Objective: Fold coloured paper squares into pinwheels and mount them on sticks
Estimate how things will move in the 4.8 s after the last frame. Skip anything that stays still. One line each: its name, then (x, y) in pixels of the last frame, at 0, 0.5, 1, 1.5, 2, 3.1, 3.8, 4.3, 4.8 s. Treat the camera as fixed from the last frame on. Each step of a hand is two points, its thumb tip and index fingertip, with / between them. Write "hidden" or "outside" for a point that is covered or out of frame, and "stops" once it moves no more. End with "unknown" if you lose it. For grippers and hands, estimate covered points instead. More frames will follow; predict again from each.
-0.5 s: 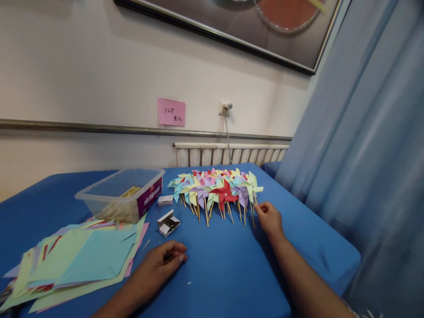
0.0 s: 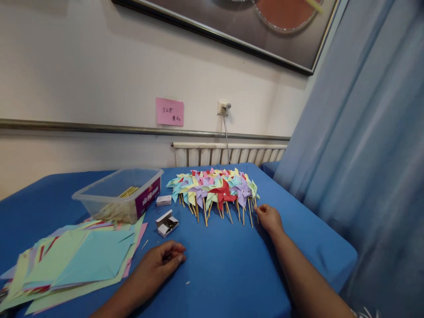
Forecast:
pale green pinwheel on a stick: (253, 192) (257, 192) (255, 192) (256, 200) stops
left hand: (188, 254)/(186, 255) (187, 255)/(186, 255) (187, 254)/(186, 256) (185, 254)/(186, 253) (179, 263)/(184, 262) (121, 278)/(111, 264) (109, 282)/(105, 275) (118, 285)/(108, 276) (119, 279)/(113, 271)
right hand: (255, 207)/(256, 213) (263, 207)/(263, 211) (262, 206)/(262, 211) (247, 208)/(245, 206) (178, 233)/(178, 238) (166, 269)/(159, 263) (162, 265)/(159, 251) (171, 266)/(164, 260) (170, 266)/(163, 259)

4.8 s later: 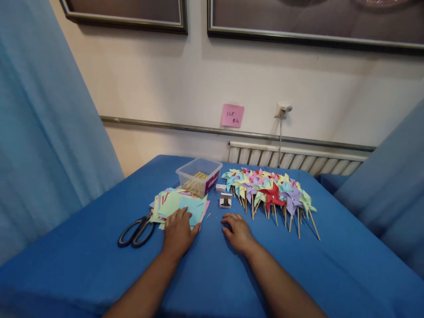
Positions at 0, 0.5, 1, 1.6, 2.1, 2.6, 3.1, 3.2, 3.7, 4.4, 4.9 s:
left hand: (197, 223)/(194, 217) (197, 221)/(192, 216) (193, 222)/(190, 212) (191, 220)/(186, 207) (185, 219)/(187, 207) (184, 210)/(181, 203) (184, 209)/(179, 207) (184, 209)/(179, 208) (180, 209)/(178, 208) (197, 222)/(198, 219) (185, 213)/(186, 210)

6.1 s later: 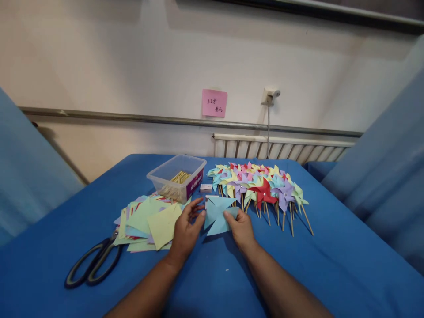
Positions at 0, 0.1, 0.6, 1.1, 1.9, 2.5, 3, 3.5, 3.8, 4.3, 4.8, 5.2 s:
light blue paper square: (220, 215) (218, 216) (216, 222) (213, 223) (204, 215) (205, 216) (205, 216) (205, 216) (205, 217) (205, 215) (207, 218) (214, 215)
left hand: (206, 213)/(204, 200) (209, 214)/(208, 208) (215, 219)/(214, 224) (214, 217)/(214, 220) (206, 213)/(206, 208) (205, 212)/(205, 207) (205, 212)/(205, 206) (205, 213)/(206, 207) (206, 214)/(206, 209) (205, 213)/(206, 209) (206, 213)/(205, 210) (201, 208)/(208, 222)
right hand: (224, 213)/(223, 212) (222, 215)/(221, 213) (224, 215)/(222, 223) (222, 218)/(231, 228) (213, 233)/(208, 230) (217, 231)/(209, 231) (223, 229)/(215, 220) (214, 234)/(208, 229) (214, 236)/(206, 230) (214, 230)/(211, 226) (221, 224)/(215, 222) (231, 216)/(227, 213)

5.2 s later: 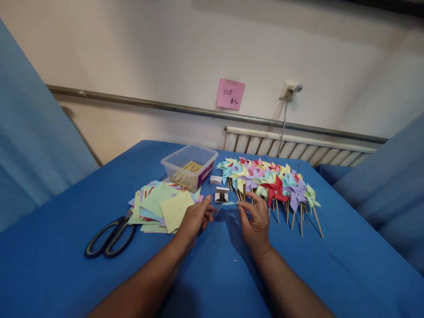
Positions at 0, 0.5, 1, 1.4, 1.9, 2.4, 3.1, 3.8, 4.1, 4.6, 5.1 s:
light blue paper square: (224, 205) (223, 208) (222, 206) (217, 202) (218, 204) (222, 206) (222, 208) (222, 210) (222, 210) (225, 223) (231, 211)
left hand: (212, 196)/(217, 210) (211, 198)/(211, 197) (219, 203)/(224, 214) (219, 207)/(215, 212) (220, 208)/(219, 209) (222, 211)/(221, 213) (225, 215)/(224, 213) (226, 216)/(225, 214) (226, 216)/(226, 215) (225, 227)/(225, 225) (218, 202)/(225, 211)
right hand: (242, 208)/(238, 204) (239, 210)/(234, 206) (237, 211)/(232, 207) (227, 218)/(221, 216) (227, 217)/(228, 219) (224, 217)/(228, 222) (224, 219)/(229, 224) (224, 221)/(229, 226) (224, 221)/(229, 227) (228, 220)/(233, 204) (235, 210)/(238, 205)

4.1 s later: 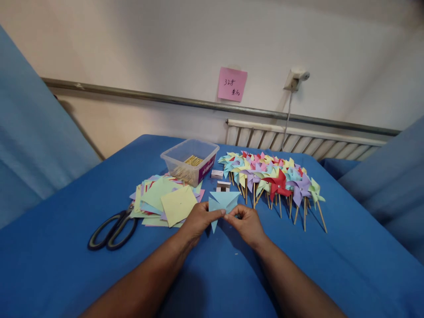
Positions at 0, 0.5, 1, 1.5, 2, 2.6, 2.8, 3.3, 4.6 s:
light blue paper square: (223, 205) (225, 218) (232, 206) (227, 208) (225, 210) (217, 204) (218, 205) (220, 205) (222, 207)
left hand: (227, 211)/(226, 209) (225, 221)/(226, 219) (218, 197)/(225, 205) (229, 211)/(227, 216) (228, 213)/(226, 217) (216, 204)/(219, 198) (218, 206)/(220, 199) (224, 209)/(216, 216) (226, 213)/(225, 213)
right hand: (224, 215)/(230, 221) (229, 214)/(234, 199) (236, 205)/(239, 199) (232, 207)/(235, 202) (228, 209)/(232, 204) (230, 219)/(222, 207) (226, 221)/(219, 214) (228, 215)/(229, 219) (229, 215)/(232, 221)

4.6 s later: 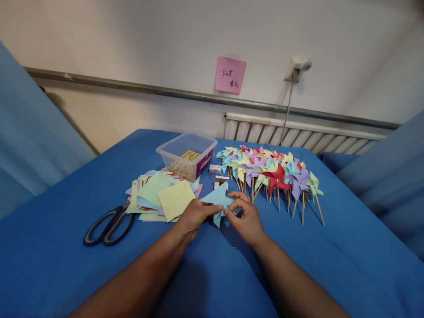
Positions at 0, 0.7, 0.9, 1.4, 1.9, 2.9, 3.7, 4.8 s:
light blue paper square: (219, 201) (223, 217) (222, 219) (233, 197) (227, 202) (217, 199) (221, 204) (220, 206)
left hand: (224, 207)/(223, 207) (223, 219)/(221, 221) (221, 222)/(218, 225) (225, 202)/(224, 197) (227, 205)/(225, 208) unknown
right hand: (226, 210)/(230, 215) (228, 209)/(229, 199) (223, 220)/(225, 203) (235, 197)/(240, 190) (228, 200)/(236, 194) (222, 215)/(219, 209) (227, 208)/(229, 212) (226, 208)/(228, 213)

